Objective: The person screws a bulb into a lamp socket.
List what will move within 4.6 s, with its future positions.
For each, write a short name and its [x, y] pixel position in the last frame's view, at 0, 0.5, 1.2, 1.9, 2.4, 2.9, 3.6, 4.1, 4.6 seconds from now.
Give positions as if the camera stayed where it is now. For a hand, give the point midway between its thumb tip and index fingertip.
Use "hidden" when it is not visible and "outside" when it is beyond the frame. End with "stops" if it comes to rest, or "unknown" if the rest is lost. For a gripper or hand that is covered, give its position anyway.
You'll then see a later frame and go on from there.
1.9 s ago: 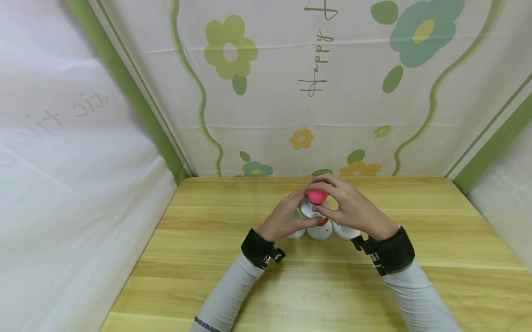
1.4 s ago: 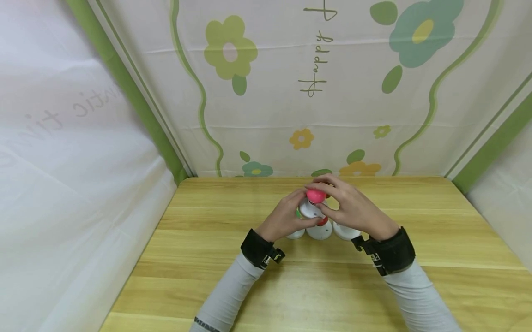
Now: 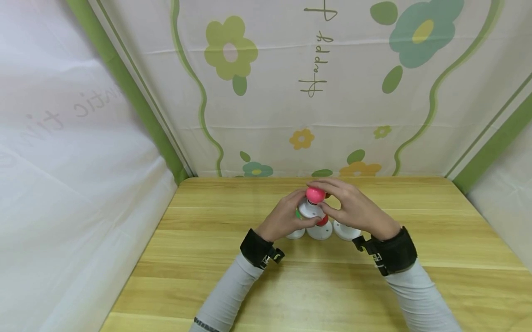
left hand: [321, 206] [321, 207] [321, 207] [320, 208] [320, 208] [320, 206] [315, 200] [314, 199] [312, 197]

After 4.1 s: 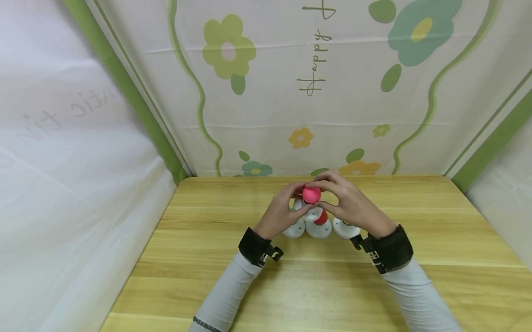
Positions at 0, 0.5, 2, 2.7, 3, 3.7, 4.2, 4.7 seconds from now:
pink light bulb: [312, 195] [309, 194] [285, 195] [271, 200] [266, 203] [264, 212] stops
white round lamp socket: [308, 208] [306, 207] [285, 207] [272, 212] [269, 215] [268, 223] stops
left hand: [313, 198] [311, 197] [287, 199] [273, 202] [269, 206] [265, 216] [266, 218] [267, 213]
right hand: [314, 199] [314, 198] [319, 195] [333, 198] [338, 199] [341, 202] [341, 202] [346, 203]

